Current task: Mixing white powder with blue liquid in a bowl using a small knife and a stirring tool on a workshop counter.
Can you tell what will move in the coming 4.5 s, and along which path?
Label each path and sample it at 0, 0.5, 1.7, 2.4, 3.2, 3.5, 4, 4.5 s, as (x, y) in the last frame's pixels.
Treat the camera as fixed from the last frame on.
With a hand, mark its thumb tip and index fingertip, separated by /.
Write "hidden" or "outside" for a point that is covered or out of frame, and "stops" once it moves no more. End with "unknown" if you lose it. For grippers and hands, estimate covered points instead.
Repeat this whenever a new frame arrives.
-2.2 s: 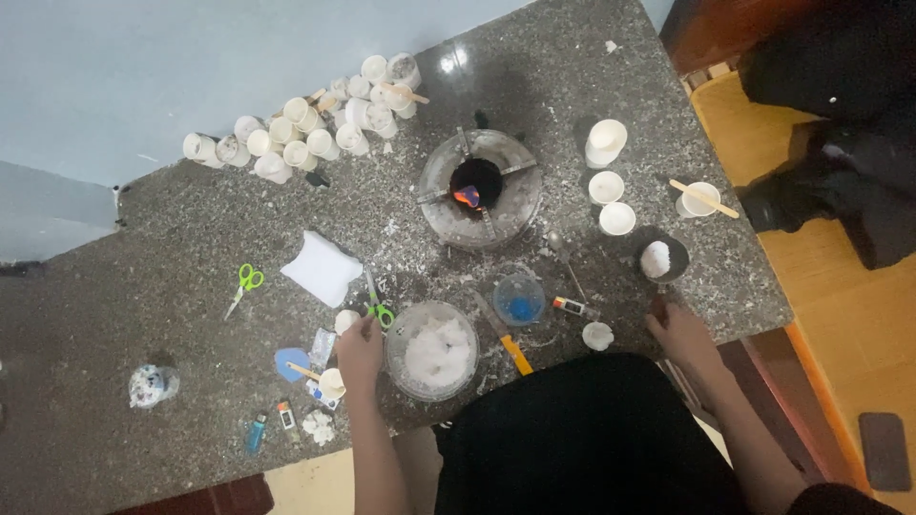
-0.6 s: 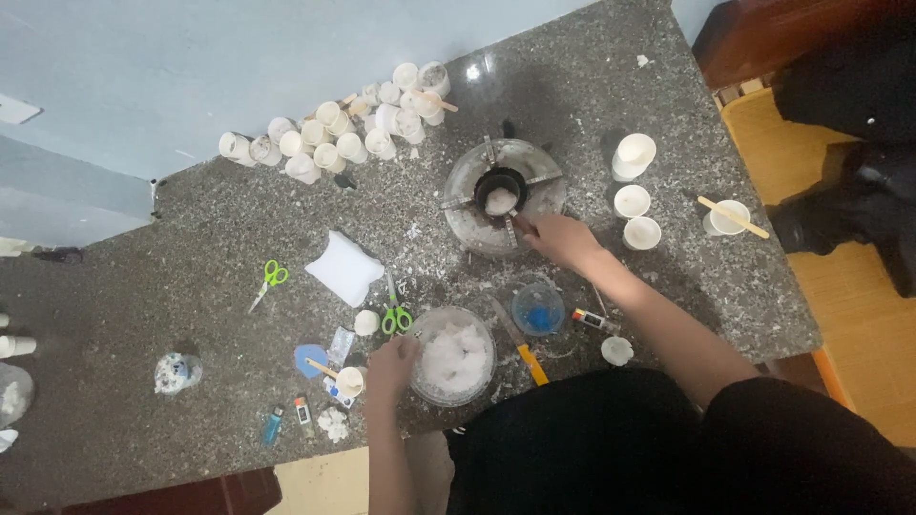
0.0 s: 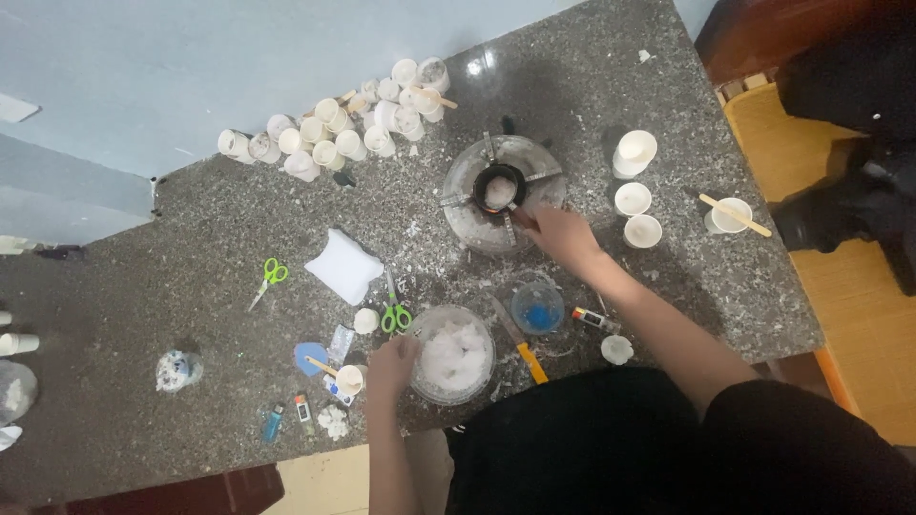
clear plastic bowl of white powder: (449, 355) (449, 355) (450, 354) (445, 335) (433, 313) stops
left hand: (419, 343)/(406, 340) (419, 347)/(405, 342) (412, 345)/(405, 341) (403, 331)/(406, 332) (401, 367)/(399, 371) (397, 387)/(400, 389) (377, 388)/(378, 388) (379, 381)/(383, 376)
right hand: (530, 232)/(537, 228) (539, 225)/(546, 218) (533, 219)/(547, 206) (536, 309)/(538, 304) (540, 358)/(549, 356) (571, 356)/(577, 351) (610, 319)/(620, 312) (598, 290)/(607, 290)

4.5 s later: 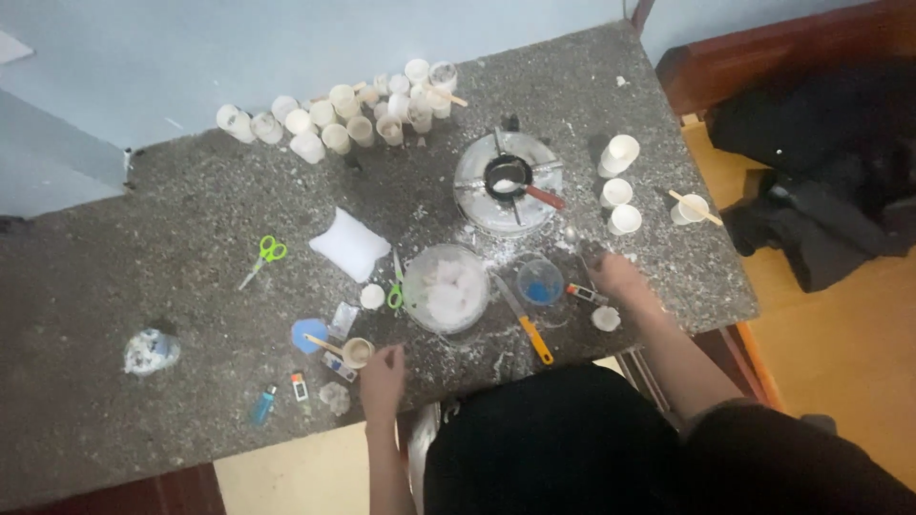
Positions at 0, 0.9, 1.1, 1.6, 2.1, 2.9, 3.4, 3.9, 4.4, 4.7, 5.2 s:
clear plastic bowl of white powder: (445, 288) (441, 287) (438, 285) (445, 238) (462, 235) (448, 235) (447, 227) (435, 224) (425, 229) (434, 229) (448, 234)
small metal spoon: (585, 266) (578, 247) (556, 259) (496, 251) (491, 244) (473, 270) (478, 240) (508, 180) (511, 189) (506, 202) (468, 255)
left hand: (396, 349)/(395, 349) (439, 318)/(427, 323) (423, 323)/(415, 320) (418, 276)/(419, 270) (429, 268)/(421, 249) (422, 270)/(418, 261) (420, 262)/(414, 254) (413, 259)/(403, 251) (404, 264)/(389, 254) (412, 264)/(399, 252) (421, 269)/(410, 250)
right hand: (589, 272)/(594, 273) (579, 257)/(583, 260) (564, 267)/(560, 277) (514, 270)/(517, 278) (514, 264)/(519, 268) (488, 278)/(491, 282) (493, 252)/(495, 259) (519, 193)/(520, 201) (522, 202)/(523, 203) (504, 230)/(501, 226) (482, 270)/(483, 270)

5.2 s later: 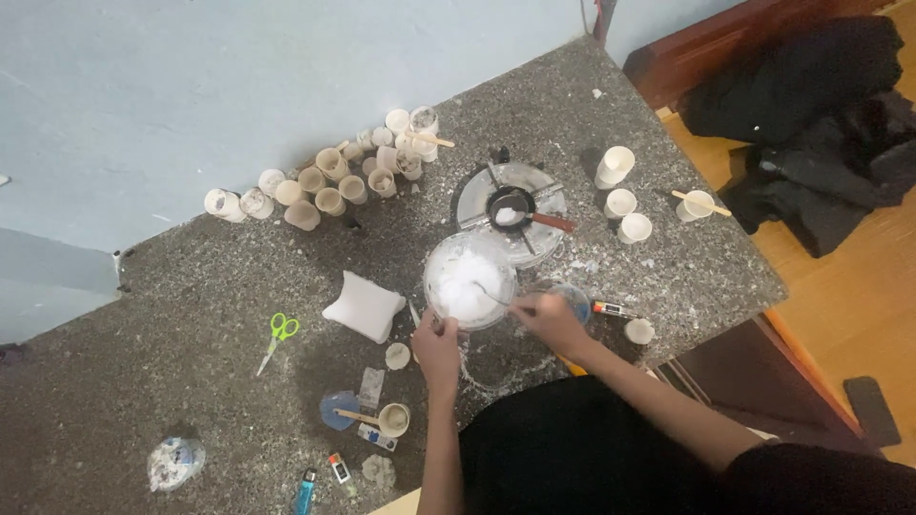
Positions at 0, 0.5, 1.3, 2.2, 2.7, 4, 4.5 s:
small metal spoon: (492, 296) (494, 307) (522, 225) (505, 274) (489, 311) (528, 216) (528, 215)
right hand: (511, 309)/(510, 308) (507, 312)/(511, 314) (540, 238)/(541, 248) (530, 287)/(525, 282) (509, 323)/(507, 322) (550, 222)/(546, 222) (552, 221)/(547, 221)

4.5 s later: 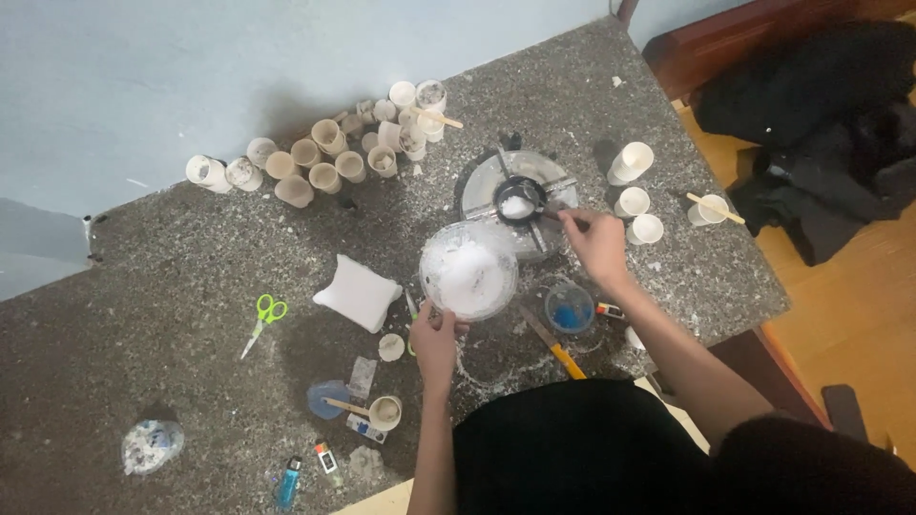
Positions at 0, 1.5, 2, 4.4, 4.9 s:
clear plastic bowl of white powder: (468, 270) (487, 278) (486, 278) (490, 331) (490, 331)
small metal spoon: (541, 210) (502, 302) (508, 294) (495, 306) (495, 306)
right hand: (566, 220)/(560, 218) (527, 309)/(525, 310) (530, 303)/(531, 310) unknown

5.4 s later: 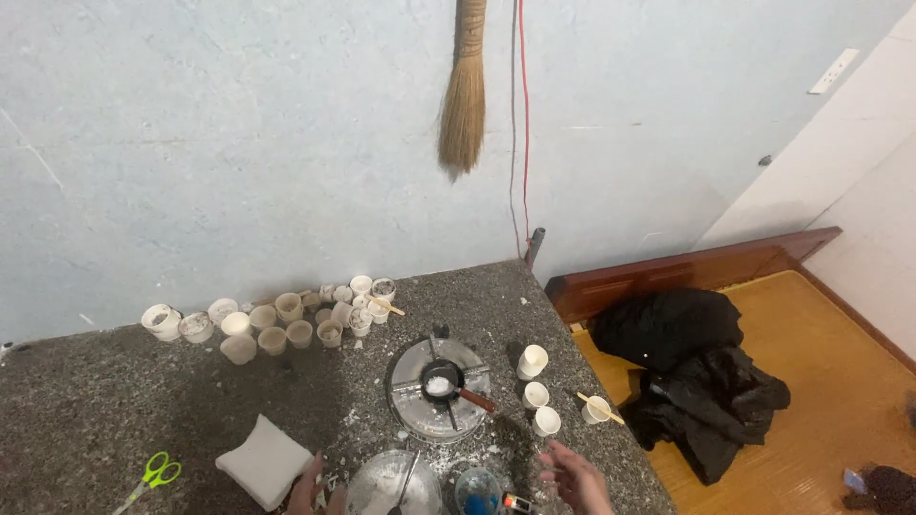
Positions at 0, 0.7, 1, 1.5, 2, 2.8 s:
left hand: (342, 476)/(317, 455) (327, 452)/(304, 426) (379, 467)/(364, 430) (357, 474)/(341, 440) (336, 483)/(316, 454) (335, 463)/(340, 443)
right hand: (557, 453)/(550, 445) (641, 414)/(606, 387) (541, 438)/(503, 424) (541, 448)/(505, 433) (595, 432)/(561, 410) (665, 445)/(639, 413)

